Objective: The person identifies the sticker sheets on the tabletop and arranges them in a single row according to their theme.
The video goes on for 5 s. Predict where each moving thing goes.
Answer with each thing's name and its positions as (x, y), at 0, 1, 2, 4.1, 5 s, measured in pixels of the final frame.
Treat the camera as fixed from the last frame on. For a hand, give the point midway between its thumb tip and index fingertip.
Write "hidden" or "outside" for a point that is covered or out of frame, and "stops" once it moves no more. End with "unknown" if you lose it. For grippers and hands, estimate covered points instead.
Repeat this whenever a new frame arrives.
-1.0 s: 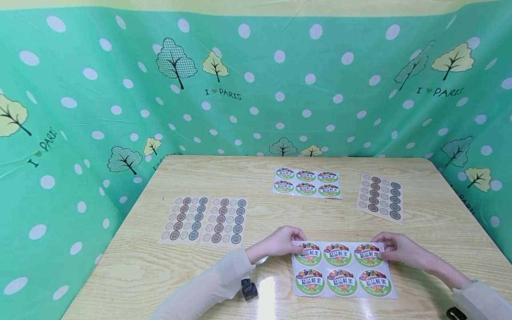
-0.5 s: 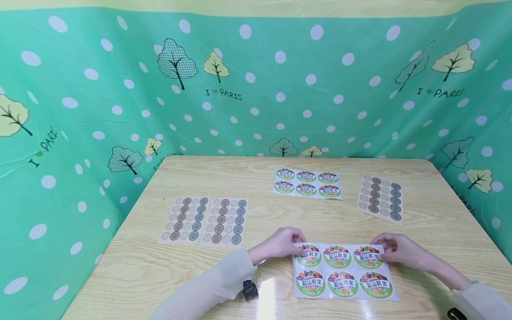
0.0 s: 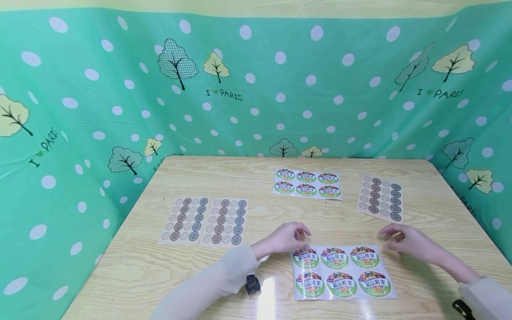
left hand: (307, 244) (335, 222) (353, 208) (361, 207) (358, 207)
right hand: (382, 244) (395, 218) (402, 192) (398, 191) unknown

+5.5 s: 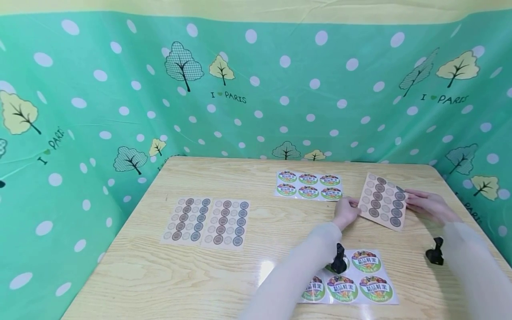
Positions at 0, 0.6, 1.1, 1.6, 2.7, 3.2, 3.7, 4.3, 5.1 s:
brown round-sticker sheet: (382, 201) (374, 197) (368, 196) (356, 195) (328, 198) (315, 203) (302, 210) (288, 216) (274, 223)
left hand: (359, 208) (352, 204) (348, 204) (335, 203) (306, 208) (292, 214) (278, 220) (265, 225) (252, 231)

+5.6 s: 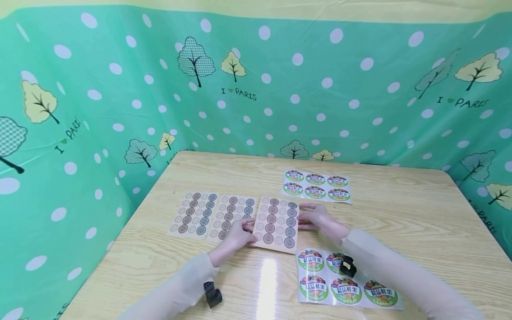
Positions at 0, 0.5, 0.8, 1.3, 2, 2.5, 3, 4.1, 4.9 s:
left hand: (253, 231) (251, 232) (250, 233) (250, 232) (265, 230) (287, 238) (301, 242) (314, 249) (313, 252)
right hand: (297, 213) (295, 213) (293, 213) (293, 213) (303, 222) (329, 233) (351, 242) (374, 259) (376, 265)

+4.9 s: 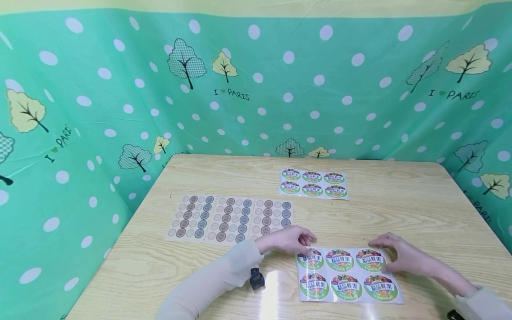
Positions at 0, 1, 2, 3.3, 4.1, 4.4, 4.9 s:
colorful fruit sticker sheet: (344, 274) (345, 273) (345, 261) (338, 237) stops
left hand: (311, 250) (313, 252) (312, 238) (306, 217) stops
right hand: (374, 261) (372, 261) (374, 243) (367, 224) stops

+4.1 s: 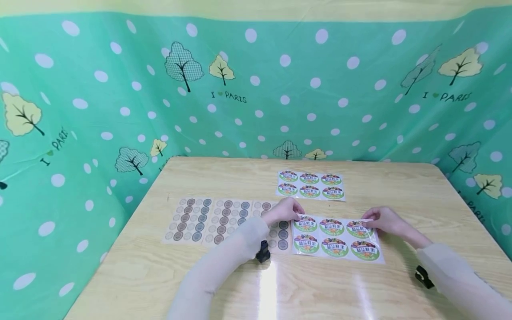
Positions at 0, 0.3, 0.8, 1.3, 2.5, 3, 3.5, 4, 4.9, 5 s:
left hand: (300, 218) (301, 220) (301, 216) (287, 196) (275, 183) (276, 183) (277, 184) stops
right hand: (363, 224) (362, 225) (364, 222) (356, 205) (341, 180) (338, 179) (338, 180) (337, 181) (343, 179) (345, 178)

